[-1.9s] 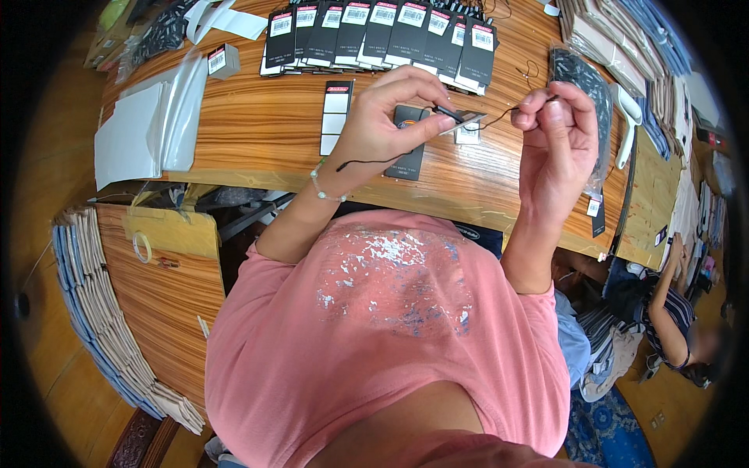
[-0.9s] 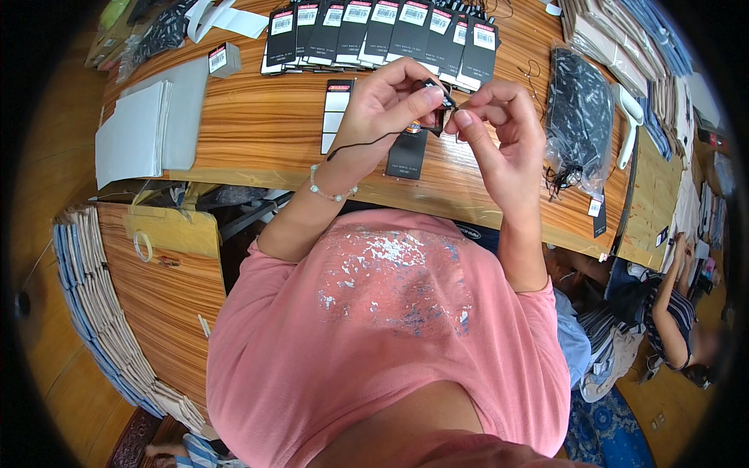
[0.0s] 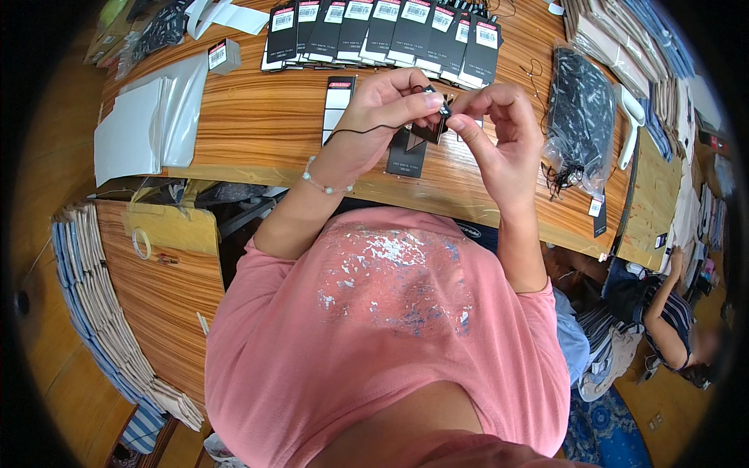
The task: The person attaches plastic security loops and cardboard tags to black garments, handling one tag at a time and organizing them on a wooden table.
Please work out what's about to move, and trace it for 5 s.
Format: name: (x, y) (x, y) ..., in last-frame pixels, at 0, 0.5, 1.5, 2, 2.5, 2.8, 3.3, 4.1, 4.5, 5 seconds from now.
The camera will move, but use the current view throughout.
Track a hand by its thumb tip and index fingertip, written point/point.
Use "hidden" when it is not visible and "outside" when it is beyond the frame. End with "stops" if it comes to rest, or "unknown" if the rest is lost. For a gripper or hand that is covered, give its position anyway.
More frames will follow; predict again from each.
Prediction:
black hang tag set with cord: (426, 129) (430, 146) (423, 135) (422, 113) (401, 97) (371, 94) (317, 49) (311, 28) (320, 34) (321, 36)
left hand: (435, 96)/(437, 105) (435, 104)/(443, 110) (431, 105)/(432, 112) (421, 82)/(436, 68) (408, 92)/(408, 50) (378, 93)/(377, 40) (304, 36)/(303, 5) (300, 15)/outside (277, 23)/(273, 1) (281, 42)/(275, 19)
right hand: (450, 119)/(469, 106) (442, 125)/(457, 116) (451, 120)/(457, 114) (448, 97)/(453, 87) (440, 39)/(431, 19) (424, 27)/(420, 16) outside outside outside outside

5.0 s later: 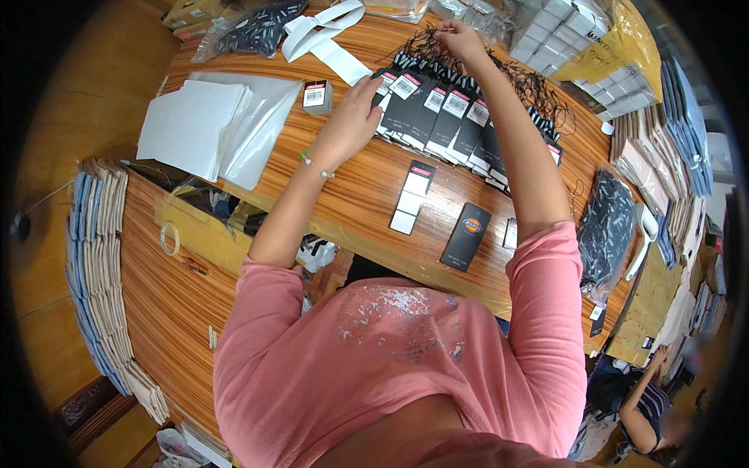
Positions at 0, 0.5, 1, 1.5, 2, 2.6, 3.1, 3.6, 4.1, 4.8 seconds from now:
black cardboard logo tag: (465, 236) (465, 236) (465, 236) (470, 238) (480, 238) (492, 260) (500, 253) (502, 260) (498, 261) (508, 287)
small barcode tag: (511, 234) (511, 234) (515, 234) (520, 234) (507, 248) (515, 248) (505, 245) (504, 246) (500, 250) (511, 286)
black cord with plastic seal: hidden hidden hidden hidden hidden hidden hidden (574, 296) (609, 316) (539, 258)
left hand: (380, 106)/(380, 80) (408, 178)/(413, 153) (434, 210)/(441, 168) (470, 228)/(482, 200) (484, 219)/(489, 205) (507, 257)/(514, 242) (506, 244)/(518, 221) (501, 241)/(511, 222) (498, 245)/(508, 231) (513, 281)/(517, 278)
right hand: (437, 33)/(436, 28) (461, 102)/(456, 86) (517, 233)/(524, 224) (518, 233)/(527, 222) (514, 243)/(521, 230) (523, 247)/(526, 237) (522, 248)/(525, 241) (575, 301)/(578, 295) (608, 318)/(613, 319) (547, 259)/(550, 241)

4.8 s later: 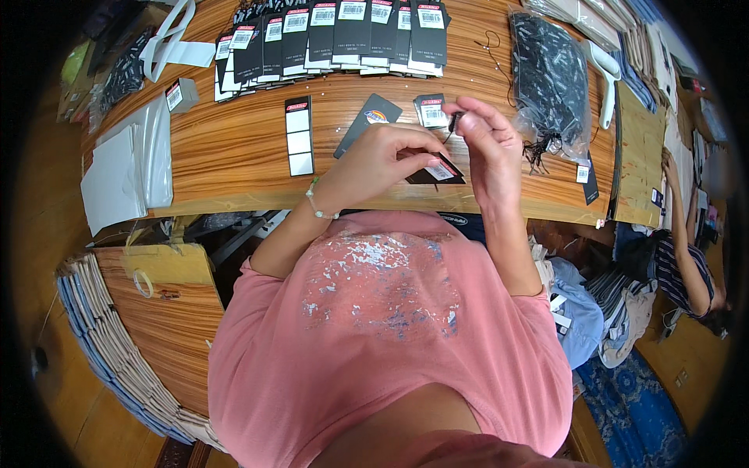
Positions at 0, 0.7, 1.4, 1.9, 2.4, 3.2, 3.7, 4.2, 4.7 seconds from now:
black cardboard logo tag: (435, 172) (427, 174) (414, 111) (414, 120) (415, 109) (375, 74) (386, 93) (434, 151) (396, 136)
small barcode tag: (440, 170) (431, 173) (414, 106) (416, 110) (420, 102) hidden hidden (434, 155) hidden
black cord with plastic seal: (454, 123) (463, 132) (438, 117) (432, 112) (421, 125) (397, 138) (396, 146) (432, 140) (440, 120)
left hand: (437, 163)/(442, 158) (425, 161)/(431, 158) (401, 103)/(404, 80) (405, 112)/(406, 89) (409, 116)/(413, 98) (390, 121)/(412, 111) (392, 135)/(408, 126) (341, 120)/(336, 92) (302, 130)/(285, 95)
right hand: (465, 119)/(460, 98) (552, 84)/(551, 68) (441, 113)/(448, 106) (436, 108)/(442, 107) (433, 103)/(448, 102) (431, 102)/(420, 95) (441, 94)/(430, 92) (503, 101)/(504, 71) (484, 108)/(486, 88)

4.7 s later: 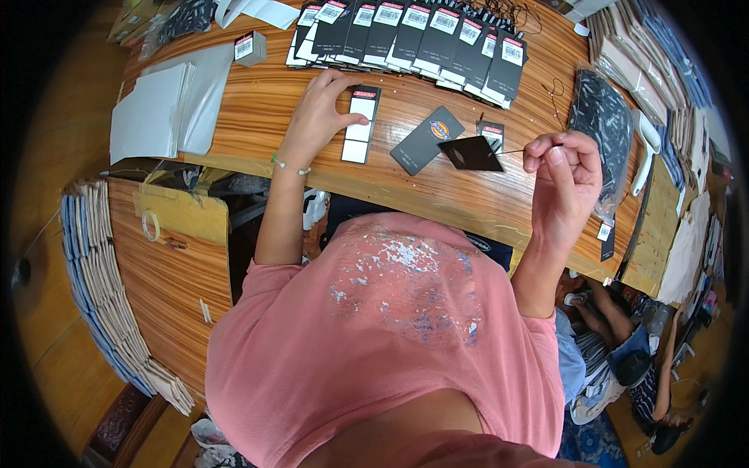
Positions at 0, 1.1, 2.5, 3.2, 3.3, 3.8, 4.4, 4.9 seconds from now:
black cardboard logo tag: (470, 153) (468, 174) (470, 173) (475, 143) (458, 148) (477, 145) (473, 161) (488, 136)
black cord with plastic seal: (513, 151) (490, 134) (486, 134) (498, 152) (478, 149) (477, 127) (478, 121) (465, 103)
narrow black tag with white panels: (360, 124) (461, 135) (481, 123) (469, 126) (447, 154) (446, 148) (464, 126) (504, 123)
left hand: (363, 119)/(357, 80) (465, 134)/(473, 120) (464, 133)/(476, 123) (455, 142)/(469, 135) (449, 133)/(463, 129) (463, 138)/(465, 96) (455, 118)/(464, 110) (446, 103)/(453, 94)
right hand: (552, 152)/(559, 136) (491, 144)/(519, 119) (494, 128)/(492, 114) (539, 115)/(535, 116) (551, 117)/(550, 118) (586, 138)/(579, 125) (600, 147)/(595, 132) (604, 143)/(601, 132)

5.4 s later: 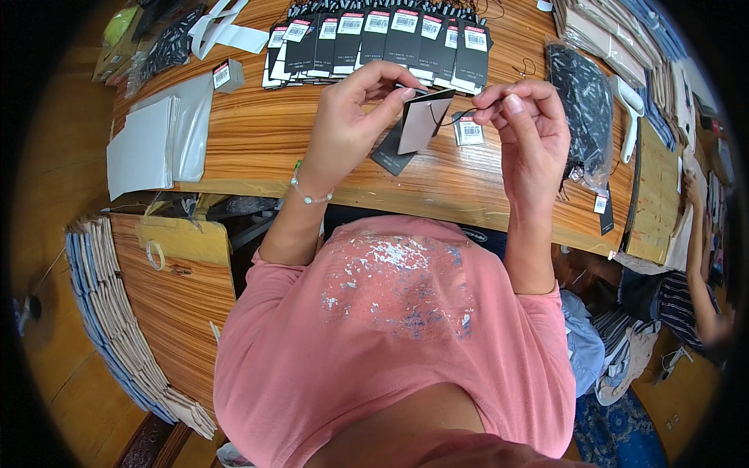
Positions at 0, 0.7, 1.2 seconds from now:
black cord with plastic seal: (421, 94) (415, 102) (403, 89)
narrow black tag with white panels: (433, 96) (436, 122) (426, 93)
left hand: (405, 96)/(412, 82) (415, 103)/(425, 94) (399, 88)/(408, 78)
right hand: (513, 100)/(508, 89) (458, 136)/(458, 128) (456, 132)/(456, 123)

